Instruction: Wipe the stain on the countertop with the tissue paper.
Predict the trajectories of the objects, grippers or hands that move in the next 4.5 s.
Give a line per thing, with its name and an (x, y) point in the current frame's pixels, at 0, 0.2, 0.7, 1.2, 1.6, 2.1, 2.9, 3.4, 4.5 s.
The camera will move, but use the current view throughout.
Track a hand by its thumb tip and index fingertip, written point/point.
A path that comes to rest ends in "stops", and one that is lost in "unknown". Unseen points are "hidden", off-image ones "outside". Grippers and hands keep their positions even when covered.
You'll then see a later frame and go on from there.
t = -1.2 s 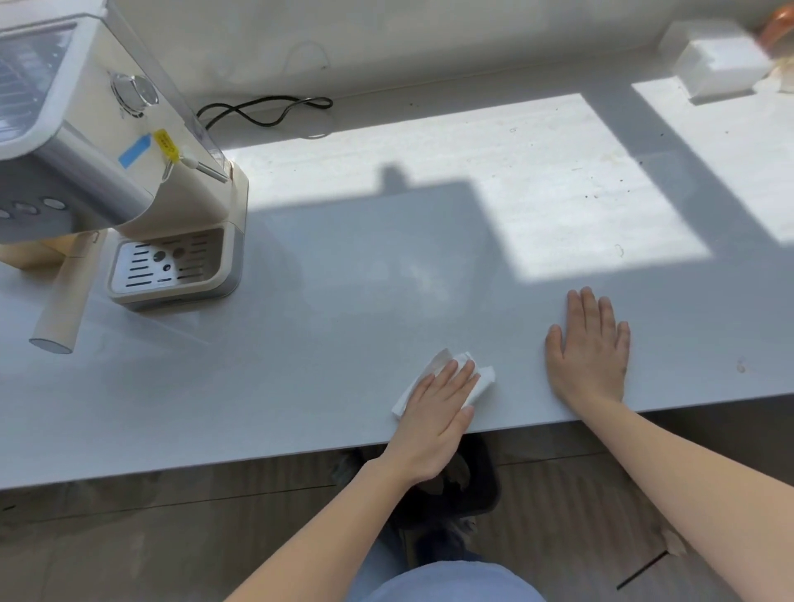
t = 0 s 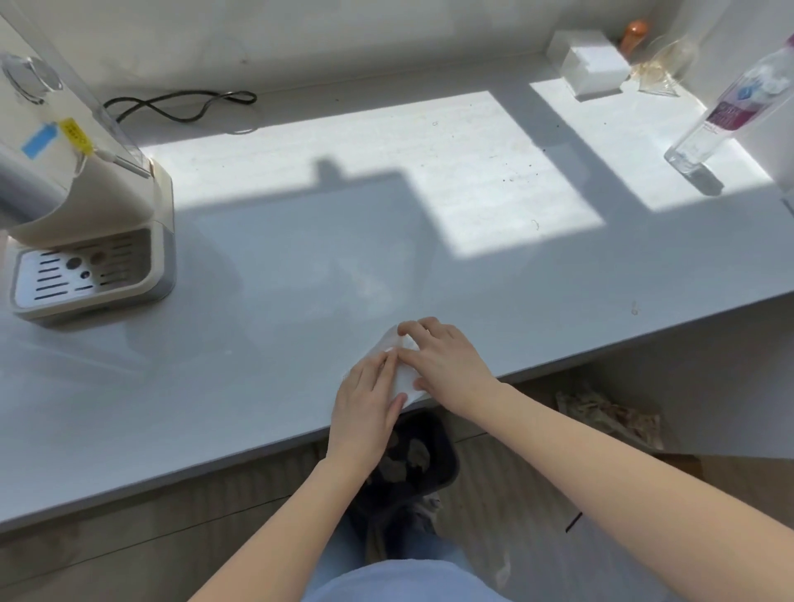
white tissue paper: (397, 364) (391, 369) (391, 382) (401, 398) (399, 422) (395, 395) (482, 324) (361, 391) (385, 254)
left hand: (404, 390)/(392, 348) (400, 391)/(387, 353) (391, 404)/(387, 367) (380, 421)/(396, 404) (389, 432)/(403, 418) (386, 392)/(380, 400) (317, 384)/(310, 344) (304, 380)/(292, 339) (279, 361)/(268, 320)
right hand: (414, 375)/(393, 342) (416, 379)/(386, 345) (414, 400)/(392, 355) (420, 404)/(410, 405) (417, 409)/(418, 416) (400, 394)/(398, 388) (477, 330)/(474, 326) (368, 404)/(366, 401) (379, 253)/(384, 253)

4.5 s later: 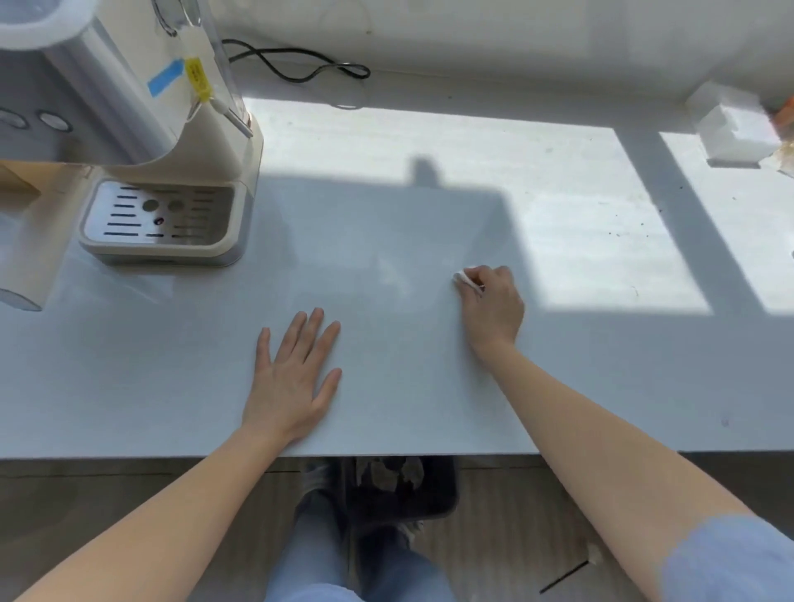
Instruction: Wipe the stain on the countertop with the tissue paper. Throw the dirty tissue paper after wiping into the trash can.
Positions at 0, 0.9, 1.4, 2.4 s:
white tissue paper: (468, 282) (327, 342) (414, 415) (463, 564)
left hand: (334, 368)/(331, 320) (330, 357)/(308, 305) (339, 370)/(329, 319) (461, 542)/(459, 540)
right hand: (462, 280)/(466, 279) (337, 344)/(330, 345) (412, 428)/(404, 423) (477, 565)/(470, 554)

